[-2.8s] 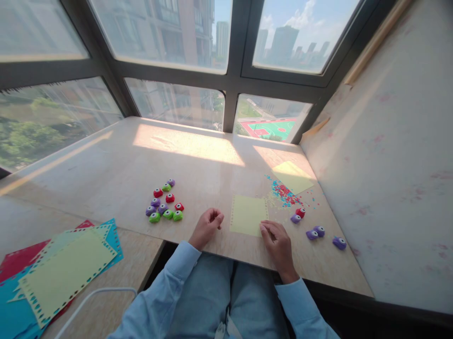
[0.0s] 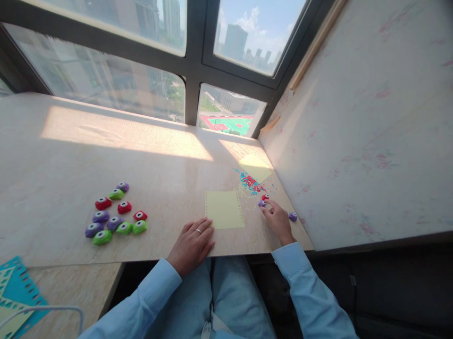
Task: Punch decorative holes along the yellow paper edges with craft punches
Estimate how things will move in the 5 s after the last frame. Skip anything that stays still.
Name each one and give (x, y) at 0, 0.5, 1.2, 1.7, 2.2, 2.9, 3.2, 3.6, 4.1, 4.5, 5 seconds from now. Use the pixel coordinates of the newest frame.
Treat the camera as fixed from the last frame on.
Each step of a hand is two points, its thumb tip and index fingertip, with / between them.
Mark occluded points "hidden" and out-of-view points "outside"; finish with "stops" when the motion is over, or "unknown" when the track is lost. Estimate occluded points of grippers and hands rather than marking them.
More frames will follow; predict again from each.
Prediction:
purple craft punch: (263, 203) (264, 213) (248, 222) (249, 224) (246, 223) (245, 227) stops
left hand: (213, 242)/(218, 232) (228, 232)/(232, 219) (233, 229)/(231, 221) stops
right hand: (263, 207)/(264, 201) (262, 212)/(265, 213) (248, 224)/(246, 219) (251, 226)/(247, 218) (246, 226)/(244, 220) (250, 231)/(245, 224) (250, 230)/(245, 224) (250, 231)/(246, 226) (253, 225)/(250, 223) (244, 222)/(247, 226) (243, 223)/(246, 222)

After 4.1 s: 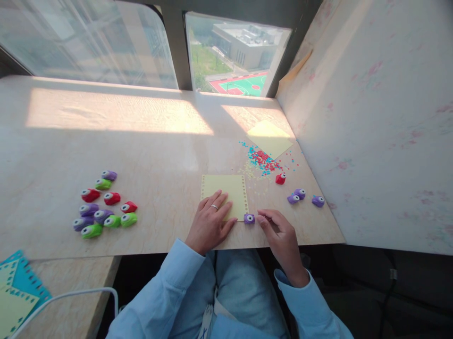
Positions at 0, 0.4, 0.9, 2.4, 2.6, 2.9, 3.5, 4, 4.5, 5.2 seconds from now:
purple craft punch: (249, 218) (248, 219) (248, 218) (268, 214) (267, 215) (243, 214) (205, 211) (187, 212) stops
left hand: (234, 218)/(234, 206) (235, 219)/(234, 206) (235, 219)/(234, 205) (231, 216)/(232, 207) (226, 215)/(229, 209) (221, 215)/(225, 200) (208, 218)/(205, 205) (188, 216)/(188, 207) (214, 234)/(217, 219) (229, 236)/(230, 222)
right hand: (259, 217)/(257, 213) (249, 212)/(253, 215) (248, 212)/(252, 210) (268, 217)/(268, 207) (267, 217)/(266, 206) (245, 219)/(245, 200) (249, 219)/(245, 205) (255, 228)/(249, 219) (256, 228)/(249, 220) (258, 226)/(256, 210)

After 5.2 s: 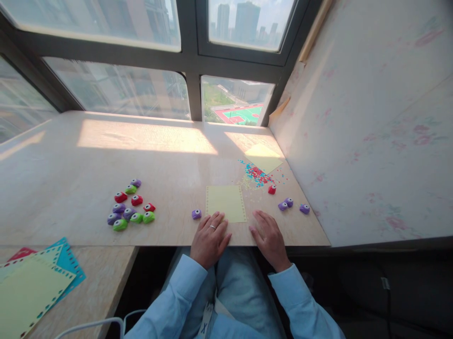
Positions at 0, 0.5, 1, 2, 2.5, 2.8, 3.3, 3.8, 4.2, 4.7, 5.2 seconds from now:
left hand: (228, 234)/(229, 223) (229, 233)/(230, 223) (228, 233)/(229, 222) (228, 233)/(230, 222) (228, 233)/(230, 223) (228, 233)/(230, 223) (228, 233)/(229, 222) (228, 234)/(229, 222) (205, 225)/(207, 218) (195, 216)/(200, 208) (197, 217)/(202, 209)
right hand: (253, 226)/(251, 213) (251, 218)/(249, 211) (258, 204)/(257, 197) (252, 199)/(255, 187) (246, 209)/(246, 198) (250, 205)/(247, 201) (253, 202)/(251, 199) (241, 205)/(242, 210) (246, 202)/(245, 210) (242, 199)/(241, 204) (242, 198)/(240, 204)

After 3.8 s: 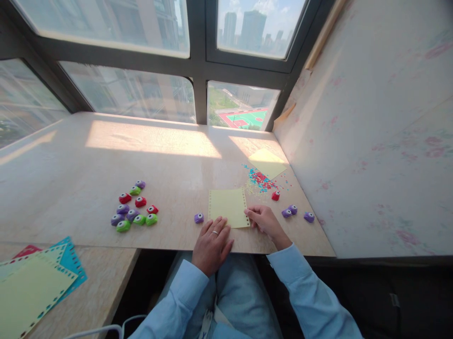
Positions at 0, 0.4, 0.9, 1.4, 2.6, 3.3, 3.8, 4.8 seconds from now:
left hand: (230, 239)/(232, 228) (208, 230)/(210, 223) (198, 220)/(203, 212) (199, 221)/(205, 214) (201, 222)/(205, 214) (204, 220)/(205, 214) (206, 222)/(207, 214) (202, 226)/(205, 216)
right hand: (245, 210)/(245, 216) (249, 208)/(248, 216) (246, 204)/(244, 210) (245, 204)/(243, 209) (244, 204)/(243, 211) (232, 215)/(227, 209) (228, 219)/(224, 215) (229, 218)/(224, 214)

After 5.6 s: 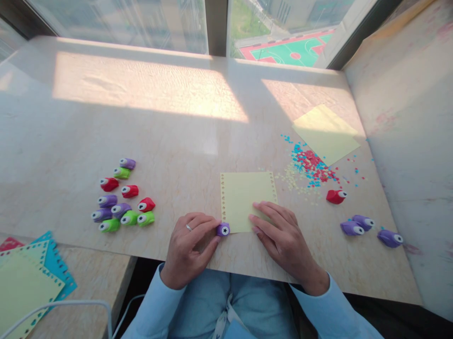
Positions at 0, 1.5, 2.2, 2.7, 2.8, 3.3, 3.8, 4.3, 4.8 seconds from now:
left hand: (215, 235)/(221, 223) (217, 232)/(222, 223) (219, 235)/(225, 227) (219, 237)/(222, 224) (216, 237)/(218, 220) (217, 221)/(200, 241) (233, 222)/(201, 234) (235, 228)/(204, 237) (237, 226)/(204, 236)
right hand: (259, 227)/(249, 220) (260, 226)/(250, 220) (261, 226)/(251, 220) (264, 226)/(255, 218) (267, 225)/(258, 217) (272, 224)/(263, 219) (277, 224)/(267, 218) stops

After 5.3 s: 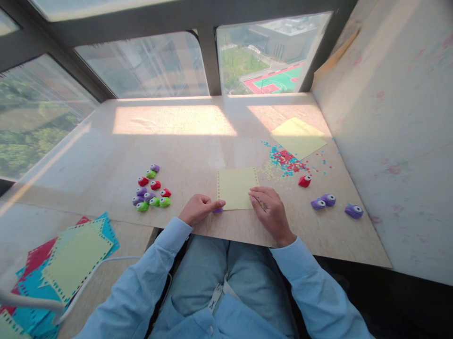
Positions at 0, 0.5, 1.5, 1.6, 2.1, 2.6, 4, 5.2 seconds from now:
purple craft punch: (218, 208) (218, 208) (219, 208) (217, 207) (207, 209) (205, 200) hidden hidden
left hand: (226, 202)/(204, 210) (227, 203)/(206, 209) (227, 203)/(208, 211) (227, 202)/(208, 211) (214, 200)/(201, 210) (206, 206)/(208, 196) (180, 215)/(180, 199) (180, 216)/(178, 202)
right hand: (253, 197)/(247, 195) (253, 197)/(248, 195) (252, 198)/(246, 198) (252, 199)/(246, 198) (253, 199)/(247, 197) (253, 199)/(247, 197) (213, 206)/(211, 211) (214, 208)/(213, 213)

